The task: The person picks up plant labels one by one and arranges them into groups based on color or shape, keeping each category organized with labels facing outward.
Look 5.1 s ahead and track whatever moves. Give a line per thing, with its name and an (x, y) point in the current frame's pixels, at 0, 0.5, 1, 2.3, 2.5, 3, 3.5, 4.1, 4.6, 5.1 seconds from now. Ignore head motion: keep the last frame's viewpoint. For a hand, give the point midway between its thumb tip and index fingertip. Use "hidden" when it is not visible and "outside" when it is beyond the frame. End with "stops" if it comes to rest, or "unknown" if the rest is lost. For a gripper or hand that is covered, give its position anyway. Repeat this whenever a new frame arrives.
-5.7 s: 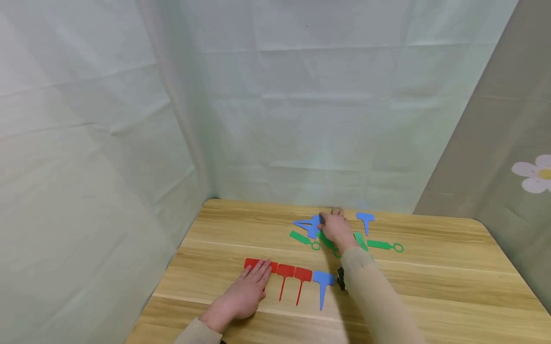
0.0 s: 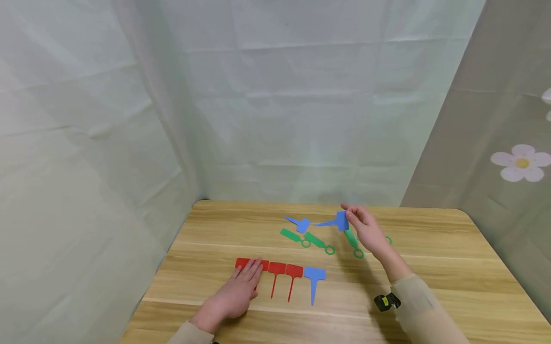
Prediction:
blue T-shaped plant label: hidden (345, 239) (348, 247) (346, 268) (345, 270) (341, 273) (339, 276) (338, 280) stops

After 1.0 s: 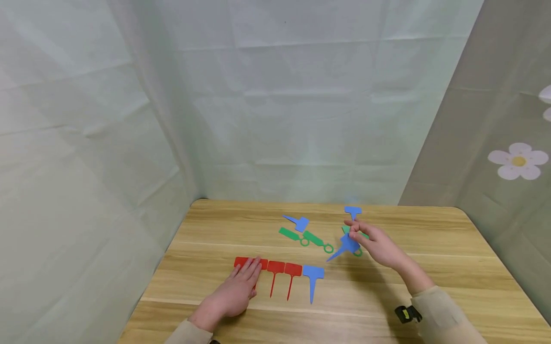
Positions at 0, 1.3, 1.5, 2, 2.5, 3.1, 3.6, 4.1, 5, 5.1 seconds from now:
blue T-shaped plant label: (347, 246) (345, 267) (344, 268) (340, 271) (338, 274) (337, 278) stops
right hand: (342, 238) (336, 256) (334, 258) (329, 261) (325, 263) (321, 269) stops

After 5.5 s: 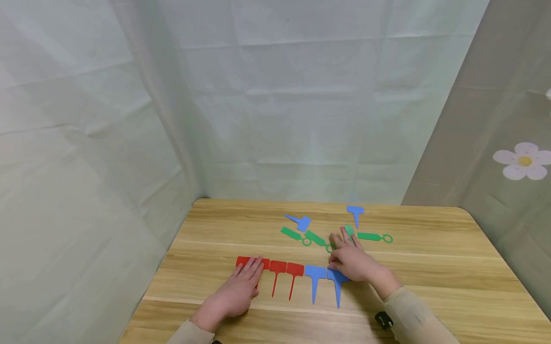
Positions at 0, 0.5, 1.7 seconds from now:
right hand: (322, 270) (323, 271) (318, 258)

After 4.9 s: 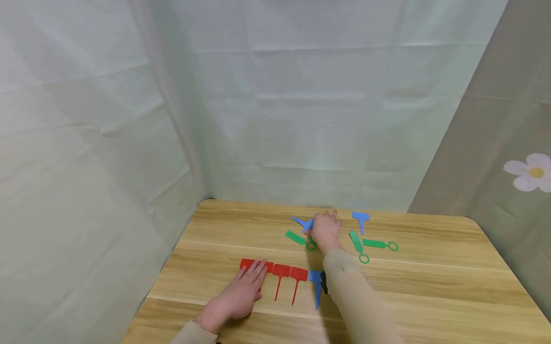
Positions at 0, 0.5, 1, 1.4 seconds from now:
blue T-shaped plant label: (306, 225) (306, 224) (308, 220) (319, 219)
right hand: (302, 228) (301, 228) (302, 224) (313, 220)

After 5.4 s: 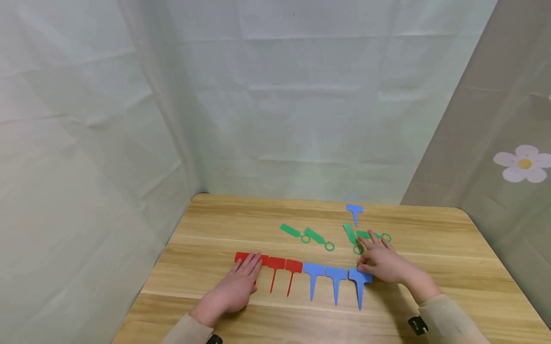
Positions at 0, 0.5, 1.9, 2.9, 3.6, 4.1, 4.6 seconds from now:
left hand: (251, 276) (251, 275) (251, 276) (286, 282) (281, 278) (281, 278) (284, 282)
right hand: (350, 272) (350, 273) (352, 266) (346, 263) stops

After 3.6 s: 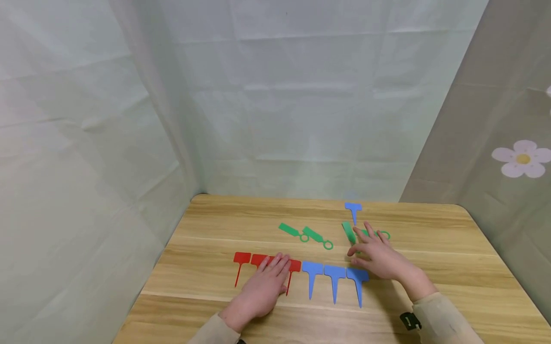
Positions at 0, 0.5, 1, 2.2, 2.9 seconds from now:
right hand: (342, 262) (342, 262) (343, 261) (347, 211) (347, 213)

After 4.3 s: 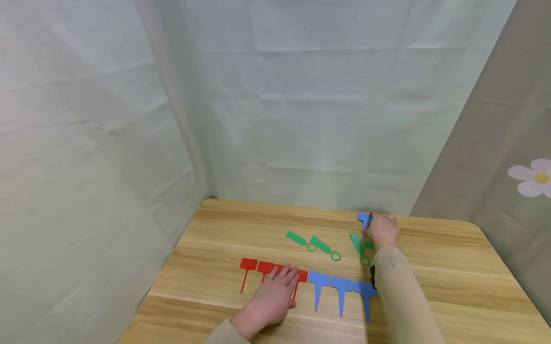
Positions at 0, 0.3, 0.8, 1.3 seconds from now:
blue T-shaped plant label: (365, 220) (366, 220) (369, 220) (372, 207)
right hand: (358, 224) (359, 225) (366, 219) (371, 209)

